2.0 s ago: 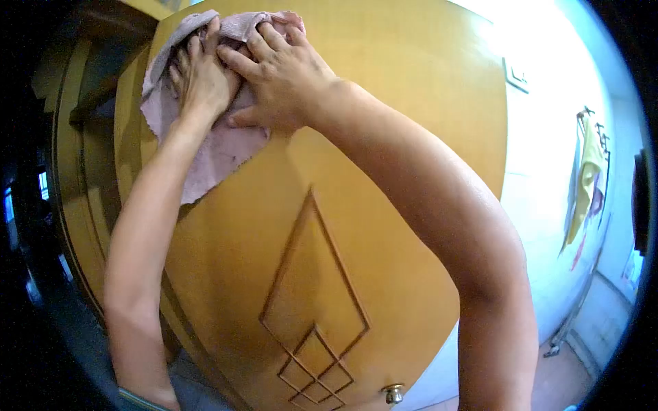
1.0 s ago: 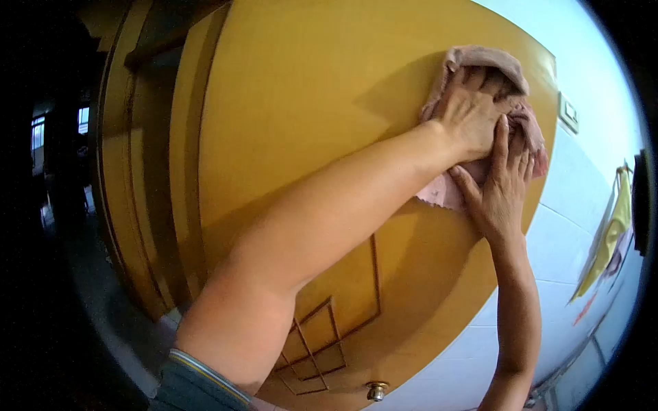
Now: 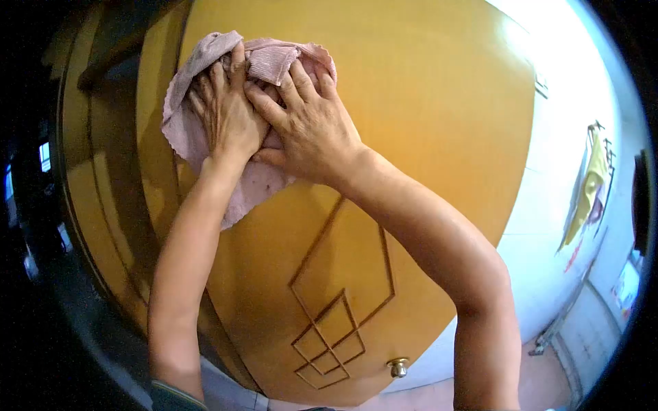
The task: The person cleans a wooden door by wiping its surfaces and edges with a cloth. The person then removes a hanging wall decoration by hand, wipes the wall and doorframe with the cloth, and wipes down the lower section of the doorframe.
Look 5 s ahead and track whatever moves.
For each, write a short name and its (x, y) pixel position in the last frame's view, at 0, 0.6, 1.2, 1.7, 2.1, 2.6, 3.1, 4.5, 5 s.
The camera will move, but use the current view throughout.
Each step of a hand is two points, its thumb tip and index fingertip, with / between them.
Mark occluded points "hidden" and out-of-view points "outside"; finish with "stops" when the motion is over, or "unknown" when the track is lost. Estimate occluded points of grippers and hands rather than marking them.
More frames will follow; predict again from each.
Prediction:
pink cloth: (247, 113) (485, 146) (428, 147) (230, 149) (245, 176) (447, 188) (451, 225) (399, 238) (467, 256)
left hand: (275, 82)/(242, 37) (506, 145)/(521, 117) (452, 145)/(470, 115) (232, 132)/(224, 91) (266, 161)/(231, 118) (467, 196)/(485, 165) (463, 241)/(480, 226) (414, 254)/(425, 225) (480, 272)/(487, 260)
right hand: (259, 149)/(254, 86) (481, 187)/(512, 146) (404, 194)/(447, 143) (228, 202)/(225, 139) (264, 218)/(248, 171) (438, 239)/(467, 195) (420, 274)/(463, 242) (400, 291)/(412, 261) (444, 294)/(479, 269)

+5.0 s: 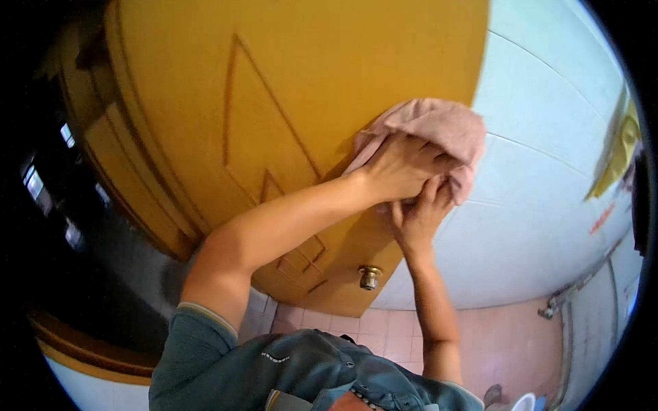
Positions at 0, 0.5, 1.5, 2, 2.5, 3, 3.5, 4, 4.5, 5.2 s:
pink cloth: (424, 144) (258, 132) (303, 185) (414, 207) (305, 172) (211, 181) (271, 194) (375, 245) (435, 177) (386, 257)
left hand: (441, 170)/(454, 156) (259, 151)/(259, 125) (313, 198)/(318, 179) (419, 223)/(431, 216) (300, 190)/(308, 174) (221, 188)/(204, 173) (280, 204)/(269, 183) (370, 256)/(384, 249) (424, 199)/(445, 196) (369, 262)/(382, 260)
right hand: (397, 192)/(437, 165) (258, 183)/(251, 153) (315, 228)/(311, 207) (378, 233)/(407, 217) (298, 210)/(302, 185) (220, 205)/(211, 193) (282, 227)/(274, 209) (353, 264)/(366, 247) (401, 206)/(426, 186) (348, 253)/(361, 246)

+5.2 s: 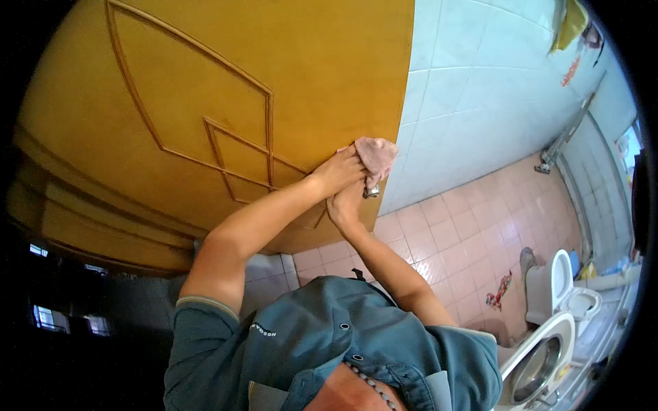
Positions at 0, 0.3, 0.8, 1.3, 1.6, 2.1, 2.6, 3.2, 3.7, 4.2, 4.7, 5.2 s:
pink cloth: (373, 159) (341, 166) (384, 97) (390, 128) (317, 94) (272, 113) (258, 151) (233, 155) (222, 170) (182, 191) (230, 182) (216, 65)
left hand: (359, 173)/(371, 165) (326, 183)/(342, 174) (377, 123)/(393, 112) (375, 150)/(393, 141) (307, 123)/(322, 105) (269, 142)/(277, 120) (261, 177)/(262, 155) (239, 184)/(232, 160) (231, 195)/(217, 176) (193, 200)/(165, 198) (245, 195)/(220, 180) (245, 80)/(223, 39)
right hand: (332, 173)/(342, 160) (307, 192)/(312, 175) (338, 136)/(360, 110) (350, 154)/(364, 133) (300, 140)/(305, 111) (271, 153)/(263, 123) (266, 185)/(257, 163) (250, 182)/(231, 165) (243, 195)/(221, 183) (204, 202)/(185, 199) (257, 203)/(241, 189) (255, 88)/(236, 55)

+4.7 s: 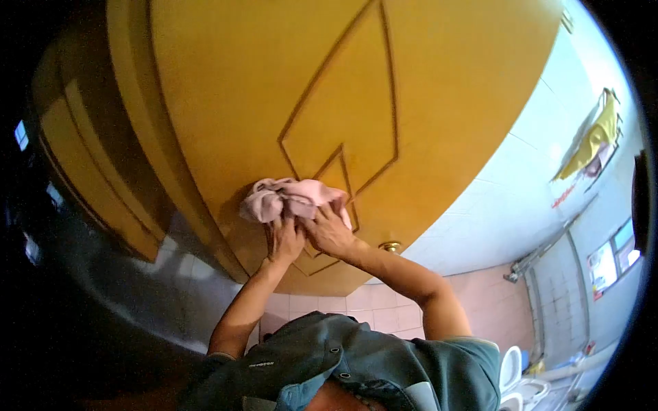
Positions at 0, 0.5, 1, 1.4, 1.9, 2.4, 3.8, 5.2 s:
pink cloth: (294, 201) (392, 113) (490, 112) (417, 219) (451, 185) (496, 134) (399, 224) (355, 233)
left hand: (301, 219)/(289, 194) (399, 137)/(406, 100) (500, 132)/(519, 115) (414, 231)/(430, 225) (452, 204)/(455, 195) (501, 165)/(504, 158) (403, 240)/(411, 231) (345, 244)/(350, 227)
right hand: (309, 231)/(299, 211) (403, 147)/(408, 118) (485, 130)/(510, 113) (411, 231)/(422, 219) (443, 205)/(457, 188) (483, 157)/(496, 143) (385, 239)/(393, 223) (347, 254)/(354, 228)

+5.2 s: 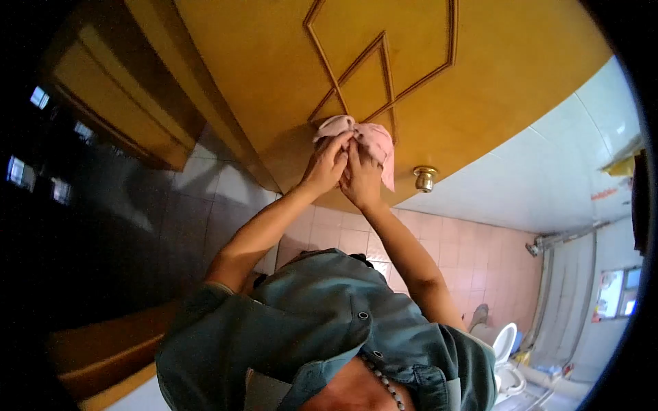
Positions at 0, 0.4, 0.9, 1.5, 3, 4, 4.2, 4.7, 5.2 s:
pink cloth: (357, 144) (347, 142) (327, 136) (287, 110) (297, 130) (316, 97) (318, 107) (349, 117) (357, 116)
left hand: (344, 155)/(351, 136) (339, 148)/(337, 128) (326, 136)/(302, 115) (288, 114)/(251, 100) (293, 127)/(278, 121) (326, 87)/(303, 67) (331, 103)/(317, 83) (361, 116)/(350, 97) (370, 118)/(373, 101)
right hand: (346, 167)/(356, 138) (349, 170)/(346, 142) (342, 164)/(329, 139) (301, 133)/(291, 113) (313, 148)/(300, 137) (328, 105)/(326, 87) (334, 123)/(332, 105) (363, 133)/(364, 116) (370, 133)/(369, 116)

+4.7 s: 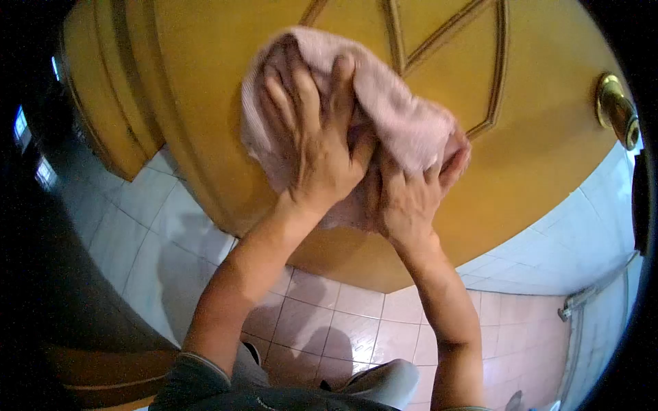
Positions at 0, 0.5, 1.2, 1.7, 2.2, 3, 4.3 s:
pink cloth: (350, 128) (368, 127) (387, 110) (430, 41) (363, 189) (438, 154) (363, 133)
left hand: (377, 123)/(356, 55) (399, 127)/(411, 73) (418, 116)/(444, 65) outside (392, 184)/(410, 147) (463, 165)/(489, 131) (382, 128)/(375, 74)
right hand: (377, 173)/(381, 135) (391, 173)/(393, 131) (409, 165)/(414, 121) (453, 46)/outside (392, 215)/(394, 186) (427, 199)/(453, 163) (377, 156)/(392, 107)

